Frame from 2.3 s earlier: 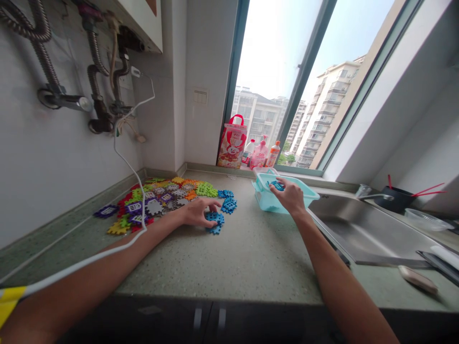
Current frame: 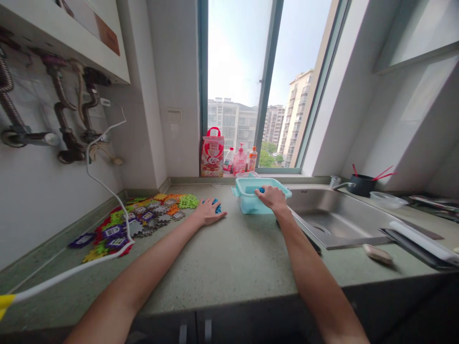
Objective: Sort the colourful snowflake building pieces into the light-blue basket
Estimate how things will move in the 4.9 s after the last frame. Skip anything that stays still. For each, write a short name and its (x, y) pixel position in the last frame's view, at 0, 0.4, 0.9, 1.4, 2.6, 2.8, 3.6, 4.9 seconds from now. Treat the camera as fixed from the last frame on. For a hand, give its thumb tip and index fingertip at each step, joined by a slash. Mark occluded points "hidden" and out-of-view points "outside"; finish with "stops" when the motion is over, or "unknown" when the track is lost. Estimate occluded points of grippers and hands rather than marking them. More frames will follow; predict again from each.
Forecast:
bunch of blue snowflake pieces: (217, 206) (218, 217) (210, 234) (207, 235) (212, 232) (212, 233) (207, 227) (205, 226)
left hand: (226, 214)/(221, 205) (224, 229)/(226, 215) (214, 253)/(220, 221) (198, 226)/(204, 222) (202, 223)/(205, 223) (202, 222)/(206, 222) (200, 235)/(203, 229) (205, 220)/(204, 215)
right hand: (257, 191)/(261, 193) (257, 190)/(261, 194) (234, 198)/(229, 193) (222, 222)/(218, 217) (219, 220)/(217, 215) (217, 222)/(214, 217) (218, 231)/(212, 224) (206, 233)/(206, 217)

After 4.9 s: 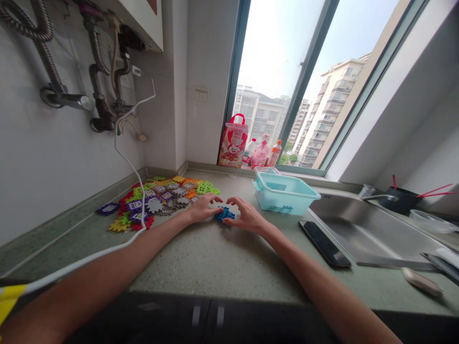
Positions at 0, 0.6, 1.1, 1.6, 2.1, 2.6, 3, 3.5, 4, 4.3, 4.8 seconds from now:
bunch of blue snowflake pieces: (224, 215) (223, 214) (286, 184) (286, 189) hidden hidden hidden hidden hidden hidden hidden
left hand: (224, 209)/(222, 203) (214, 190)/(218, 196) (213, 190)/(218, 198) (215, 192)/(218, 203) (220, 201)/(220, 210) (222, 209)/(219, 212) (175, 182)/(175, 181) (173, 189)/(175, 187) (176, 189)/(174, 188) (177, 186)/(174, 182) (186, 178)/(187, 171)
right hand: (224, 221)/(226, 206) (224, 222)/(222, 213) (282, 186)/(285, 183) (281, 187)/(286, 189) (281, 187)/(285, 191) (278, 184)/(278, 184) (245, 206)/(239, 207) (233, 213)/(230, 203) (238, 209)/(236, 202) (239, 208)/(237, 204) (241, 208)/(239, 207)

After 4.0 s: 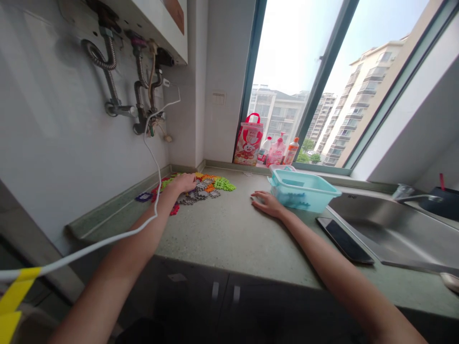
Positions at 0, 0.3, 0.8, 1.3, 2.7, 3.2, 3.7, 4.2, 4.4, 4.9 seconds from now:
left hand: (196, 183)/(195, 182) (197, 180)/(195, 177) (206, 172)/(207, 167) (214, 196)/(220, 187) (228, 206)/(233, 196) (230, 206)/(235, 196) (230, 205)/(234, 195) stops
right hand: (253, 203)/(251, 197) (254, 202)/(252, 198) (256, 202)/(254, 201) (257, 200)/(253, 199) (231, 207)/(227, 190) (234, 208)/(231, 196) stops

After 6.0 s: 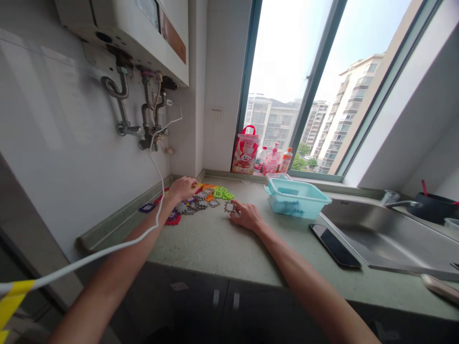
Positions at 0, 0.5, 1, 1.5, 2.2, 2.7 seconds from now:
bunch of grey snowflake pieces: (229, 207) (234, 205) (228, 211) (226, 220) (235, 213) (245, 214)
grey snowflake piece: hidden hidden hidden hidden (212, 203) (225, 218)
left hand: (200, 190)/(198, 188) (186, 193)/(182, 189) (224, 222)/(228, 207) (176, 200)/(173, 196) (211, 200)/(211, 199) (226, 213)/(227, 211)
right hand: (233, 215)/(230, 202) (236, 214)/(233, 201) (233, 213)/(231, 203) (229, 223)/(225, 212) (237, 219)/(234, 209) (245, 220)/(244, 210)

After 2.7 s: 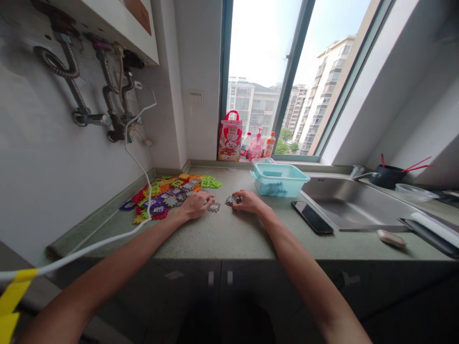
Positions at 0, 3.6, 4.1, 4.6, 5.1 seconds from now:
bunch of grey snowflake pieces: (233, 201) (222, 213) stops

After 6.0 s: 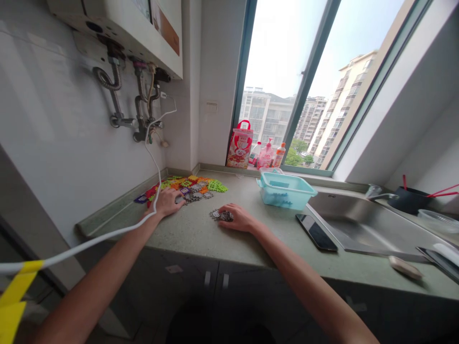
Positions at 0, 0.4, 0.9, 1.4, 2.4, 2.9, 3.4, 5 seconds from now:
bunch of grey snowflake pieces: (221, 215) (226, 214) (234, 212) (234, 210) (231, 209) (235, 205) (232, 205) (232, 208)
grey snowflake piece: (179, 199) (194, 204) (221, 211) hidden hidden hidden hidden hidden
left hand: (186, 200)/(182, 197) (198, 207)/(195, 200) (225, 217)/(226, 213) (228, 211)/(229, 207) (224, 214)/(224, 206) (226, 213)/(227, 205) (227, 216)/(229, 200) unknown
right hand: (220, 224)/(219, 215) (228, 222)/(226, 209) (239, 217)/(235, 211) (240, 215)/(236, 209) (236, 215)/(231, 205) (240, 208)/(236, 199) (237, 208)/(232, 198) (231, 215)/(230, 206)

